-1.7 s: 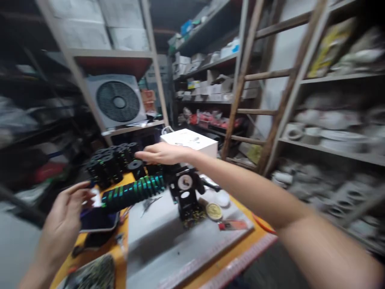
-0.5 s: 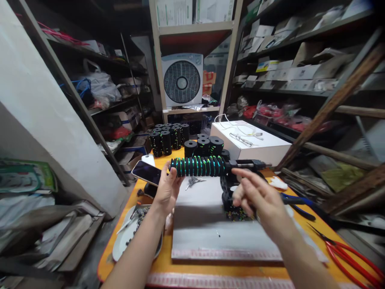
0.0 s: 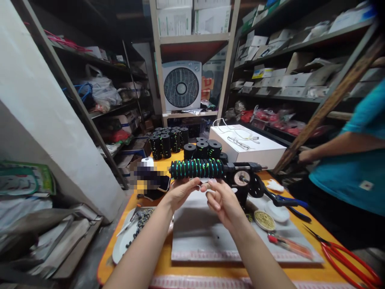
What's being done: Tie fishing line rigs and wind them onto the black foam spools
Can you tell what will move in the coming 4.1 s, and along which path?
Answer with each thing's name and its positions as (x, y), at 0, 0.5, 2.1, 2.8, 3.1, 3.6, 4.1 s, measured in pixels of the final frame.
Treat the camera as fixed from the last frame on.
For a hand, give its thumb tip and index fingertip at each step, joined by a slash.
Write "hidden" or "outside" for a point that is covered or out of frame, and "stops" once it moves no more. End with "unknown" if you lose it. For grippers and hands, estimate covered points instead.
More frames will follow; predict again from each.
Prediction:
left hand: (199, 178)/(198, 177) (199, 183)/(198, 185) (214, 219)/(223, 246) (183, 225)/(188, 244) (172, 165)/(176, 161) (183, 143)/(185, 147) (169, 182)/(168, 187)
right hand: (209, 178)/(210, 182) (203, 182)/(201, 186) (220, 250)/(212, 250) (193, 200)/(188, 214) (193, 205)/(194, 224) stops

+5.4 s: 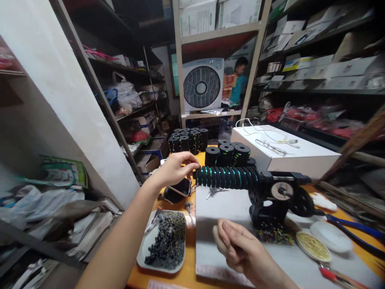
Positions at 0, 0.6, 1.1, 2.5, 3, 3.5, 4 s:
left hand: (199, 165)/(198, 168) (185, 188)/(184, 182) (225, 203)/(240, 202) (214, 227)/(222, 222) (248, 218)/(251, 230) (248, 241)/(247, 256) (249, 257)/(247, 271)
right hand: (221, 222)/(229, 245) (226, 220)/(213, 216) (229, 248)/(228, 267) (229, 226)/(228, 242) (271, 262)/(262, 258) unknown

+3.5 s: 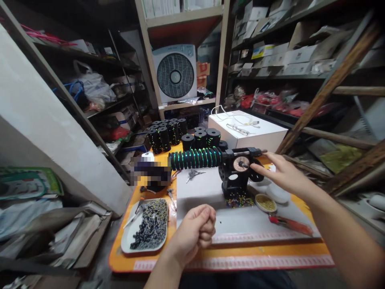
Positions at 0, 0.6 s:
left hand: (212, 208)/(212, 220) (215, 221)/(215, 233)

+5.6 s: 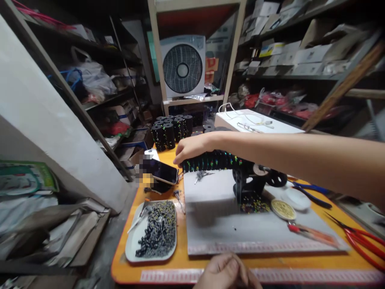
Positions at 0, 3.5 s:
right hand: (171, 166)/(178, 164) (171, 170)/(168, 154)

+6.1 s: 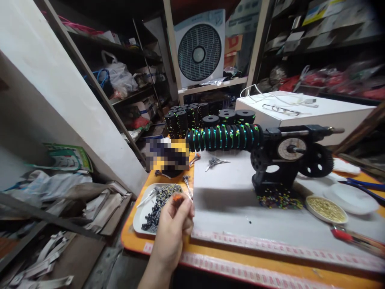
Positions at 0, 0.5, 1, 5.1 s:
small orange-tipped bundle of rig parts: (178, 200) (172, 162) (174, 216) hidden
left hand: (192, 197)/(187, 206) (191, 155)/(190, 157) (192, 206)/(191, 216) unknown

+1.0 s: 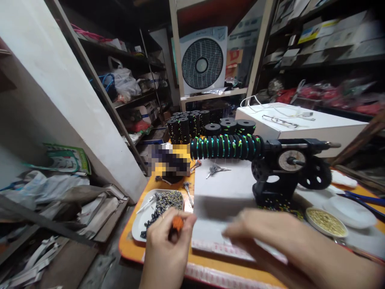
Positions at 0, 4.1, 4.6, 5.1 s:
small orange-tipped bundle of rig parts: (177, 224) hidden hidden (151, 241)
right hand: (240, 246)/(222, 241) (210, 225)/(205, 230) (208, 235)/(200, 233) (219, 224)/(209, 228)

